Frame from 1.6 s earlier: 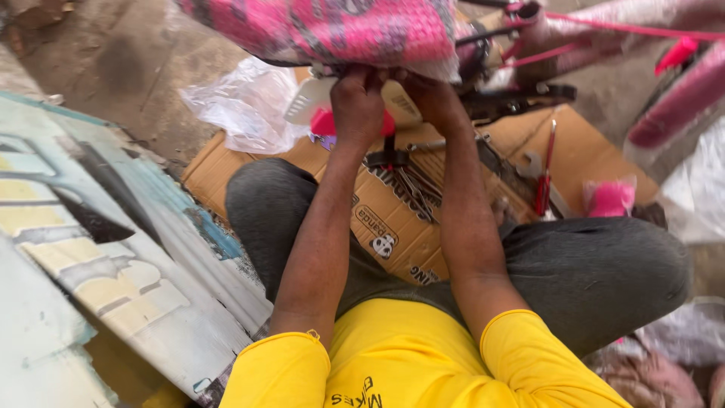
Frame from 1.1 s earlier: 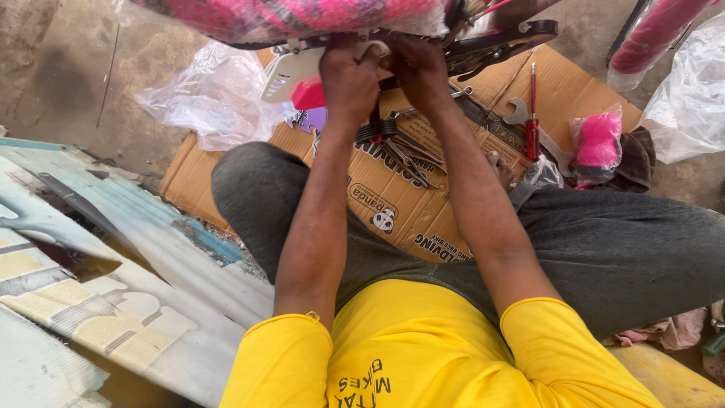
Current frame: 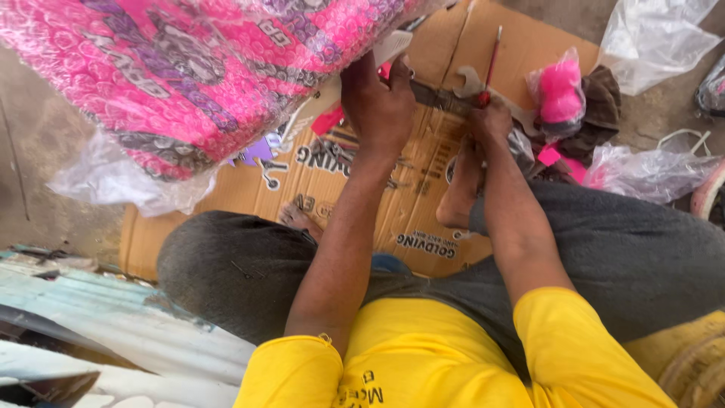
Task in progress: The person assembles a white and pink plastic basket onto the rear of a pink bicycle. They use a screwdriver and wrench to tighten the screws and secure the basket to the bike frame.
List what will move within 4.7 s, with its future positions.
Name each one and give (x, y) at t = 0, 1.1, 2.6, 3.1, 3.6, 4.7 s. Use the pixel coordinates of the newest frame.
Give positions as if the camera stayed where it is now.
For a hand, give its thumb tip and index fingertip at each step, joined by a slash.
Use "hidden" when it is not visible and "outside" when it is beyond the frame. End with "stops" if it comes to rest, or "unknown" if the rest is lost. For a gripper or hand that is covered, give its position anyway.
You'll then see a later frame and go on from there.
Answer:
red screwdriver: (486, 86) (459, 124) (448, 124) (449, 124) (454, 124) (458, 111)
pink bicycle frame with bubble-wrapped seat: (272, 40) (258, 83) stops
left hand: (404, 56)/(374, 34) (396, 31)/(382, 20) (386, 31)/(387, 28) stops
right hand: (474, 100)/(481, 95) (495, 166)/(479, 144) (464, 156)/(471, 137) (469, 151)/(486, 121) (468, 149)/(489, 127) (483, 131)/(502, 107)

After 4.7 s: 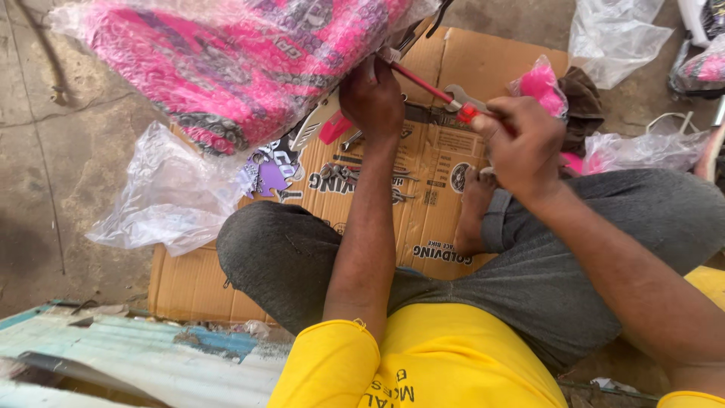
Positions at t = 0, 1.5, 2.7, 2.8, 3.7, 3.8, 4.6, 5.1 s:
right hand: (478, 120)/(490, 96) (478, 123)/(490, 99) (479, 121)/(485, 102) (470, 133)/(472, 110) (468, 138)/(473, 116) (471, 137)/(469, 120) (470, 127)/(474, 110) (467, 129)/(461, 111)

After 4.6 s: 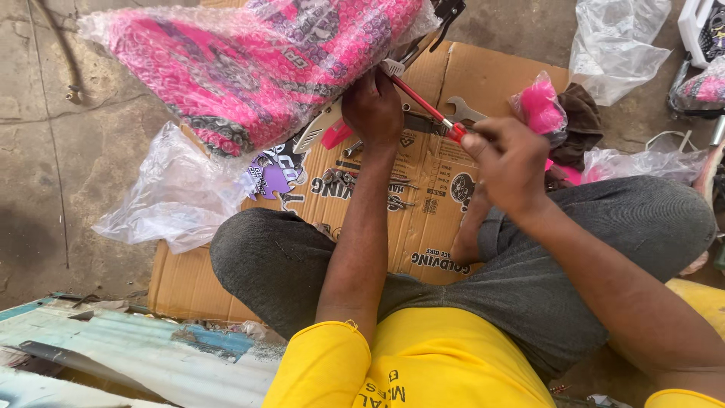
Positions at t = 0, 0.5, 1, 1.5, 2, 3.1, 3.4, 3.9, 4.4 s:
red screwdriver: (446, 122) (440, 126) (445, 135) (428, 151) (414, 162) (396, 170) (407, 171) stops
white and pink plastic basket: (330, 122) (330, 121) (360, 106) (364, 95) (372, 95) stops
pink bicycle frame with bubble-wrapped seat: (323, 32) (323, 32) (305, 74) (306, 81) (295, 100) stops
left hand: (377, 67)/(378, 63) (376, 67)/(376, 66) (356, 124)/(340, 121) (338, 97)/(322, 92) (353, 98)/(345, 97) (350, 100)/(336, 98) stops
right hand: (467, 140)/(472, 124) (465, 142)/(460, 125) (459, 161)/(460, 134) (450, 182)/(456, 155) (431, 194)/(438, 172) (415, 192)/(423, 168) (422, 203)/(430, 183) (429, 195)/(428, 182) (430, 198)/(425, 178)

